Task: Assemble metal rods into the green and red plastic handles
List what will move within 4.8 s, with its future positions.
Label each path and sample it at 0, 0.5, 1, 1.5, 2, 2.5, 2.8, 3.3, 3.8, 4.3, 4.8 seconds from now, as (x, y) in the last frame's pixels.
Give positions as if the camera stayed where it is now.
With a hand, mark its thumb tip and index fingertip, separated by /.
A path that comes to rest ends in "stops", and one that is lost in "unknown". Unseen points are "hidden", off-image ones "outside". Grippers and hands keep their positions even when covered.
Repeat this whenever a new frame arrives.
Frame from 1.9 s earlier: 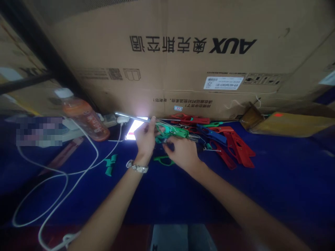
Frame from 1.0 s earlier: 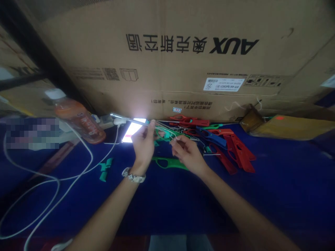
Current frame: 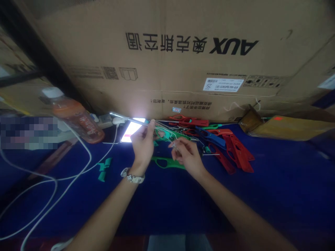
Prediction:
small black and yellow screwdriver: (176, 147) (175, 146) (175, 146) (173, 146) (171, 149) (169, 149) (171, 150) (166, 149) (165, 148) (167, 146) (179, 150)
left hand: (155, 122)/(157, 125) (154, 121)/(157, 125) (154, 121)/(157, 125) (155, 122)/(158, 125) (156, 122)/(159, 125) (155, 121)/(159, 125) (158, 123)/(162, 126) (153, 120)/(157, 124) (152, 120)/(155, 123) (153, 120)/(156, 123) (149, 119)/(153, 125)
right hand: (173, 139)/(170, 148) (164, 151)/(173, 146) (170, 144)/(171, 148) (173, 141)/(171, 150) (173, 143)/(170, 153) (170, 146)/(170, 154) (170, 145)/(176, 155) (168, 143)/(167, 151) (163, 150)/(165, 153) (166, 148)/(169, 151) (174, 149)/(169, 139)

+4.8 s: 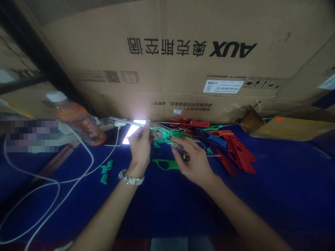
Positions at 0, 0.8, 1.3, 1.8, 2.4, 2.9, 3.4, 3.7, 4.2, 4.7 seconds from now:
small black and yellow screwdriver: (181, 152) (187, 158) (187, 158) (187, 158) hidden hidden hidden hidden hidden hidden
right hand: (175, 151)/(170, 141) (180, 142)/(177, 138) (179, 143)/(176, 139) (176, 145)/(179, 141) (178, 144)/(179, 141) (177, 144)/(178, 143) (174, 148)/(178, 145) (177, 144)/(181, 142) (176, 144)/(179, 143) (178, 141)/(180, 136)

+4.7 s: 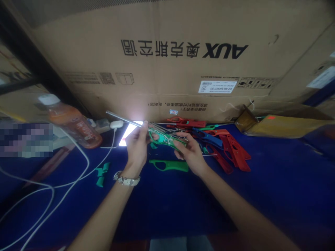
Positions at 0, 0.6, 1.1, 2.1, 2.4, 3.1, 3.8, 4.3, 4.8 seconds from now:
green plastic handle with metal rod and wires: (159, 137) (162, 141) (164, 139) (164, 140) (164, 141) (167, 138) (167, 139) (166, 138) (159, 139)
left hand: (149, 123)/(152, 126) (155, 125)/(156, 129) (160, 128)/(163, 132) (163, 132)/(164, 126) (163, 131)/(161, 128) (163, 131)/(161, 132) (165, 132)/(163, 133) (159, 127)/(154, 127) (153, 123)/(153, 124)
right hand: (174, 141)/(176, 136) (171, 152)/(176, 151) (170, 149)/(176, 148) (168, 150)/(176, 148) (168, 151)/(175, 150) (169, 147)/(177, 147) (168, 148)/(176, 148) (167, 147)/(175, 148) (166, 151)/(174, 149)

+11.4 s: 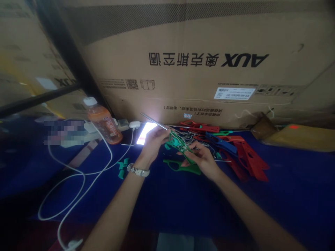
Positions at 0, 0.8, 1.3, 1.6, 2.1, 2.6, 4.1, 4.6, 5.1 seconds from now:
right hand: (185, 152)/(190, 151) (185, 152)/(190, 152) (184, 153)/(184, 148) stops

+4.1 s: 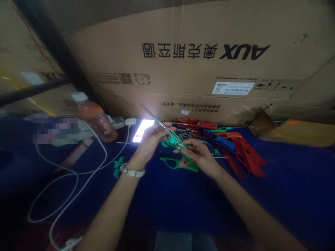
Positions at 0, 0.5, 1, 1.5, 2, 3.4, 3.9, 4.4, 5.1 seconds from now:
left hand: (171, 130)/(171, 125) (171, 128)/(169, 124) (172, 129)/(171, 123) (169, 137)/(174, 123) (177, 137)/(175, 121) (175, 130)/(175, 122) (172, 134)/(174, 123) (177, 139)/(175, 121) (181, 134)/(175, 131)

